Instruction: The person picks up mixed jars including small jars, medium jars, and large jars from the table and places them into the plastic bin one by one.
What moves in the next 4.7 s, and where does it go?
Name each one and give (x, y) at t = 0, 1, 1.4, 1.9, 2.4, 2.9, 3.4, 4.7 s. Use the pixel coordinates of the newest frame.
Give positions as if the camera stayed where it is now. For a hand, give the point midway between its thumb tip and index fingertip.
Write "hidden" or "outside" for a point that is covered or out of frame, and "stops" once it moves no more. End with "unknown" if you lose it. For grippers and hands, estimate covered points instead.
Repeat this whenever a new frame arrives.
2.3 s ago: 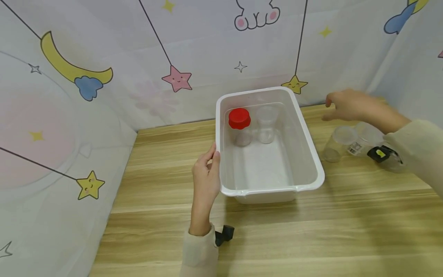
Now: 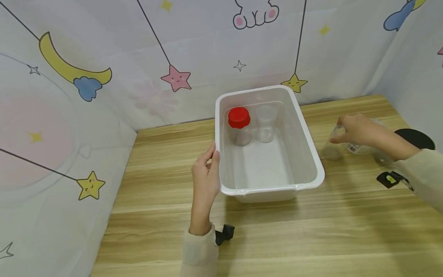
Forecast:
slim clear jar with translucent lid: (337, 143) (338, 142) (339, 140) (341, 136) (342, 134) (344, 130) (345, 127) (343, 115)
right hand: (331, 133) (332, 133) (331, 130) (332, 126) (333, 124) (336, 120) (336, 117) (335, 108)

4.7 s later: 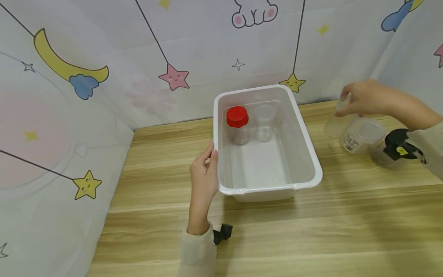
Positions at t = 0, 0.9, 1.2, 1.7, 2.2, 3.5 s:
slim clear jar with translucent lid: (341, 115) (344, 106) (346, 103) (348, 98) (346, 94) (339, 84)
right hand: (333, 108) (337, 98) (338, 96) (340, 91) (338, 87) (330, 77)

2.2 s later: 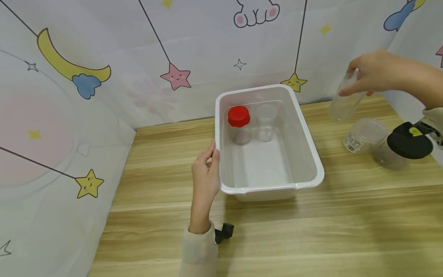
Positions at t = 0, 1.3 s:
slim clear jar with translucent lid: (348, 94) (341, 84)
right hand: (340, 87) (332, 77)

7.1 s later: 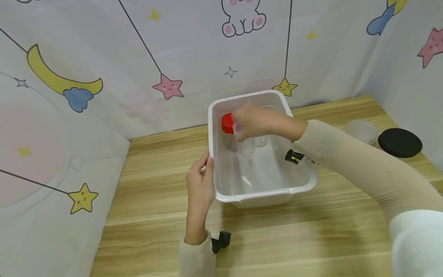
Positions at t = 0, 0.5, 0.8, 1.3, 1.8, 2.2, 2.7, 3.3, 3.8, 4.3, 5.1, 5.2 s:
slim clear jar with translucent lid: (245, 139) (240, 142) (238, 143) (235, 146) (234, 148) stops
right hand: (234, 134) (228, 138) (226, 139) (223, 141) (221, 142) (220, 145) stops

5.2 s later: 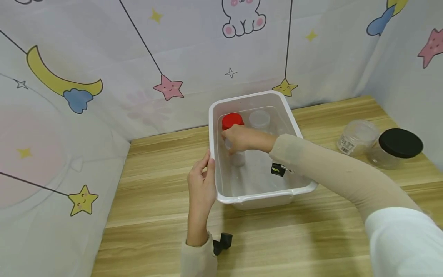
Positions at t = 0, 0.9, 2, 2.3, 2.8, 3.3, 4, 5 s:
right hand: (221, 148) (226, 134) (232, 114) (237, 109) (248, 103) (264, 95) (287, 97) (312, 110)

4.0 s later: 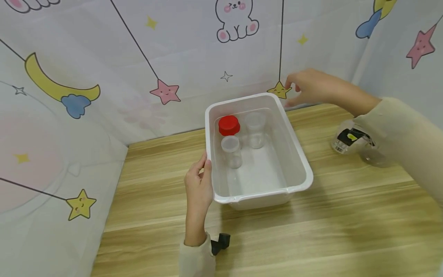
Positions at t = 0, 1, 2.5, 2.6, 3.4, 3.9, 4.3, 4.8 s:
right hand: (281, 98) (306, 110) (337, 123) (338, 124) (338, 128) (336, 131) stops

